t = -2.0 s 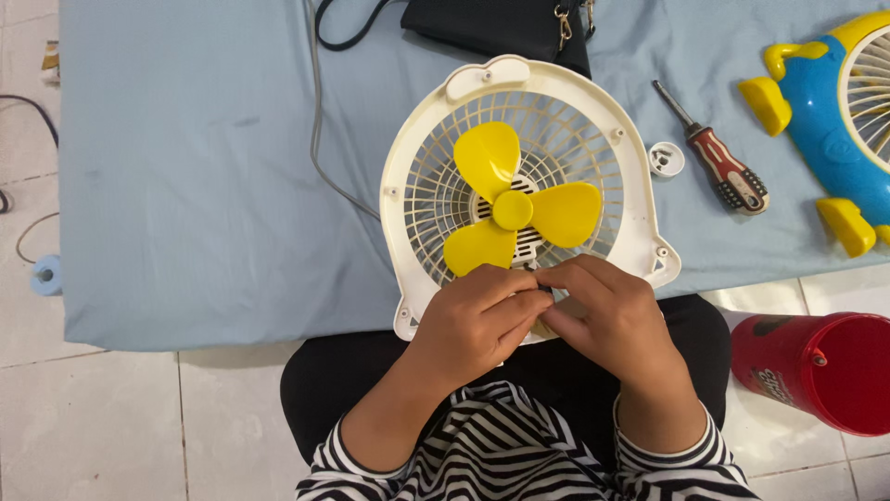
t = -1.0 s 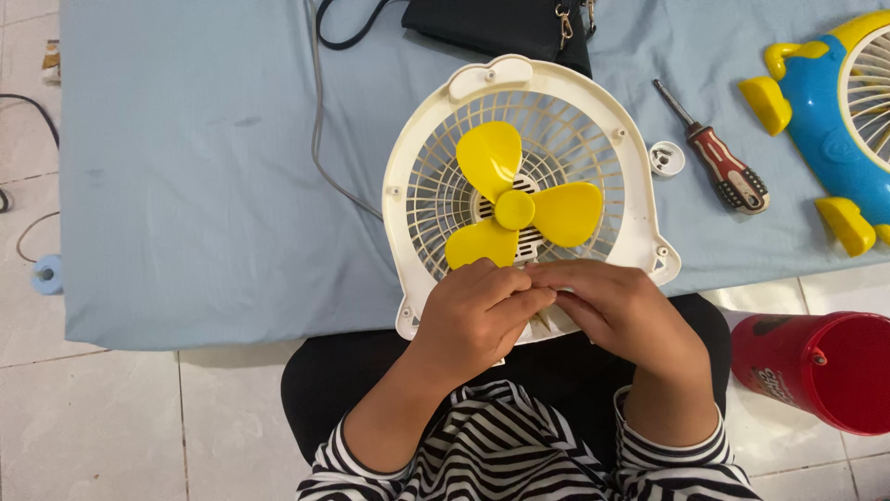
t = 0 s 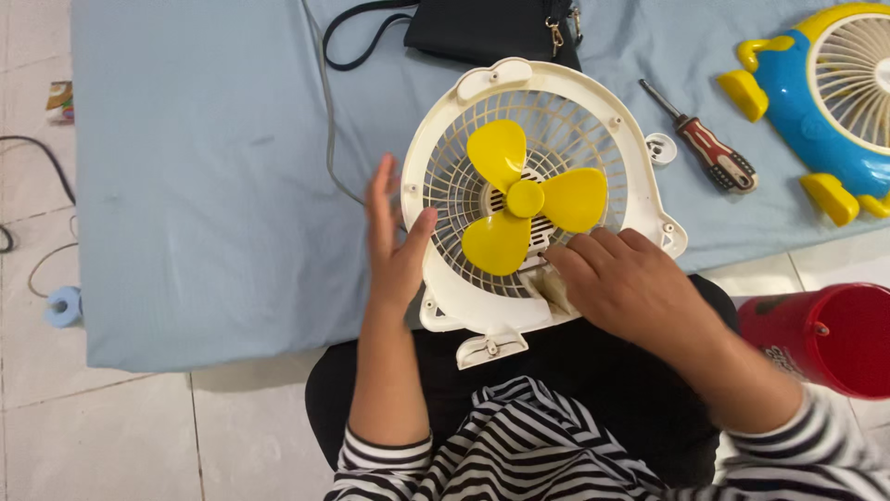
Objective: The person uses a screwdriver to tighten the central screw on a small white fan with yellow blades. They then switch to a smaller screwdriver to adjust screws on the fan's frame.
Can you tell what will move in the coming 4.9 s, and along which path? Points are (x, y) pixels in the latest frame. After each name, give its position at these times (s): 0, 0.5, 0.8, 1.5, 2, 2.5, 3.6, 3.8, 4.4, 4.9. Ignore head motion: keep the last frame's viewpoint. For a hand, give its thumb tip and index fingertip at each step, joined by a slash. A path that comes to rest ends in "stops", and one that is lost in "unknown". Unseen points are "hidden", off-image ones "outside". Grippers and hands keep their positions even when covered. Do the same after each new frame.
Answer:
left hand: (433, 205)/(390, 154) (428, 218)/(437, 167) (429, 219)/(439, 165) (431, 220)/(439, 166) (431, 224)/(437, 169) (426, 227)/(436, 173) stops
right hand: (571, 284)/(555, 252) (594, 286)/(550, 247) (596, 283)/(559, 246) (560, 277)/(570, 252) (541, 271)/(583, 269) (589, 273)/(551, 249) (590, 279)/(557, 246) (587, 279)/(565, 250) (545, 276)/(584, 277) (574, 282)/(549, 260)

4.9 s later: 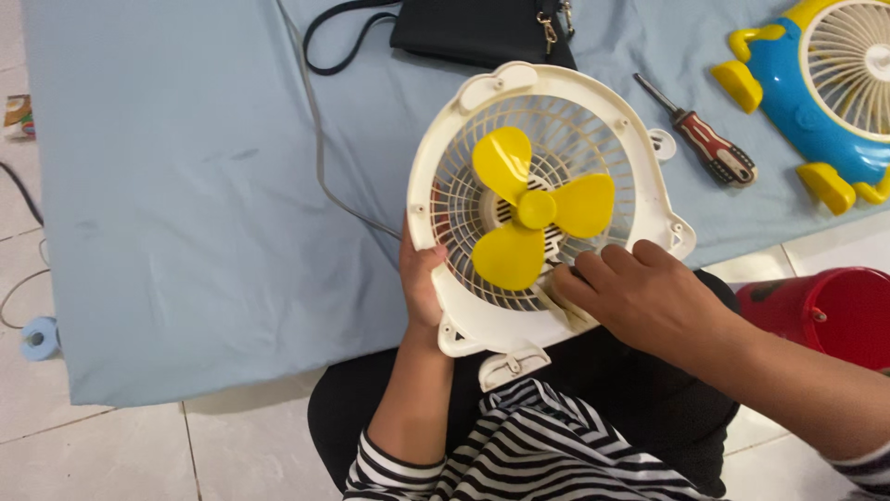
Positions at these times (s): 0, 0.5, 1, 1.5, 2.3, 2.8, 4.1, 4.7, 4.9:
right hand: (594, 294)/(567, 272) (597, 286)/(582, 270) (562, 279)/(586, 273) (601, 290)/(577, 267) (555, 289)/(593, 287) (599, 296)/(585, 279) (546, 286)/(587, 287) (588, 288)/(578, 277) (589, 288)/(579, 277)

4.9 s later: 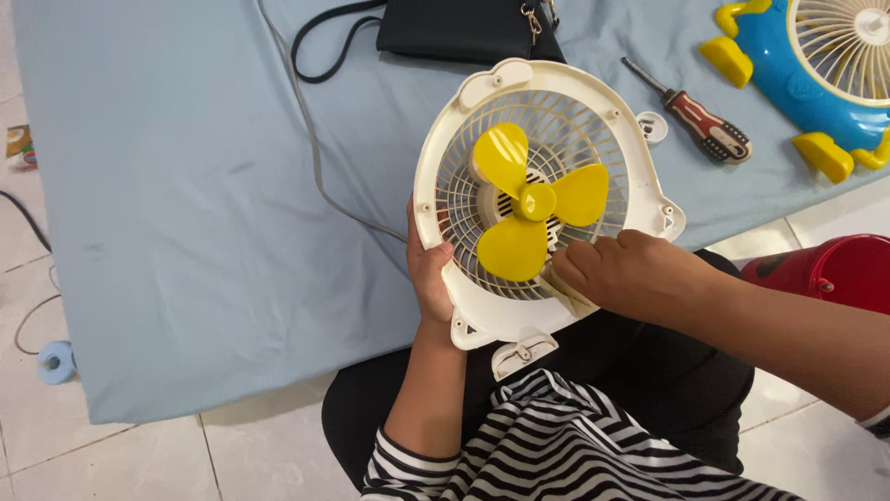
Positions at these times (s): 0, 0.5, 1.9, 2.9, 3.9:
left hand: (446, 246)/(438, 178) (447, 248)/(436, 177) (433, 238)/(443, 193) stops
right hand: (594, 270)/(583, 260) (570, 274)/(596, 266) (577, 273)/(571, 243) (560, 280)/(544, 249) (566, 295)/(564, 275)

